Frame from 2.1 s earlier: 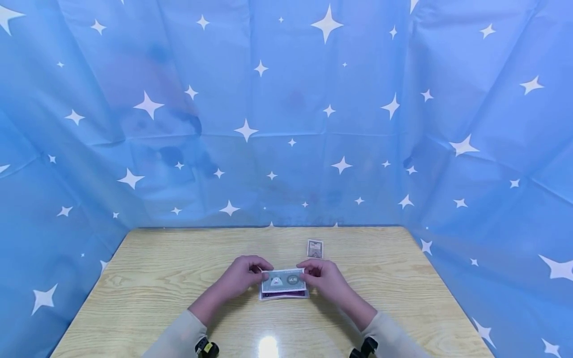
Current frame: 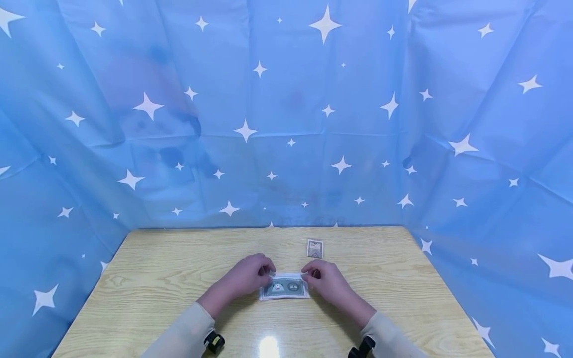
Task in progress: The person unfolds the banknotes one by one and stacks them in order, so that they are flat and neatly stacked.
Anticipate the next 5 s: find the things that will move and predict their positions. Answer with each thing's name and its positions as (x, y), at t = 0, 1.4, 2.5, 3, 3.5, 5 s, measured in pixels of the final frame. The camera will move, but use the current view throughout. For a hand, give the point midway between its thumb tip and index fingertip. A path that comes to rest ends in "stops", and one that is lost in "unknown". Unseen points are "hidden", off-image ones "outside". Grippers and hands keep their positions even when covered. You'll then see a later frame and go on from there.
beige-brown banknote: (315, 249) (315, 246) (316, 250) (314, 251) (306, 250) (298, 263)
left hand: (280, 278) (318, 246) (318, 246) (318, 246) (310, 247) (304, 256)
right hand: (309, 277) (324, 248) (326, 248) (324, 248) (320, 254) (313, 257)

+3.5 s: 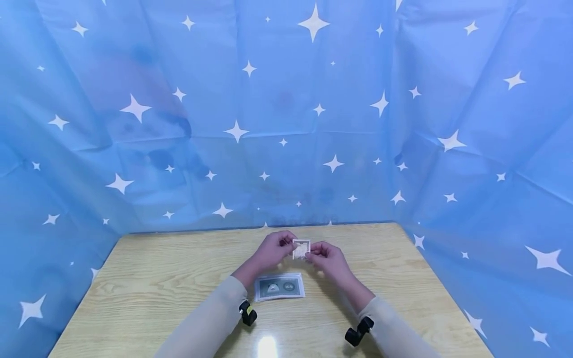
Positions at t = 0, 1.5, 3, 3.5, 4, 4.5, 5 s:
beige-brown banknote: (301, 250) (293, 263) (288, 265) (286, 269) (287, 268) (293, 268) (292, 267)
left hand: (304, 246) (299, 256) (293, 259) (293, 262) (292, 262) (291, 263) (287, 262)
right hand: (314, 253) (307, 257) (300, 261) (301, 266) (301, 265) stops

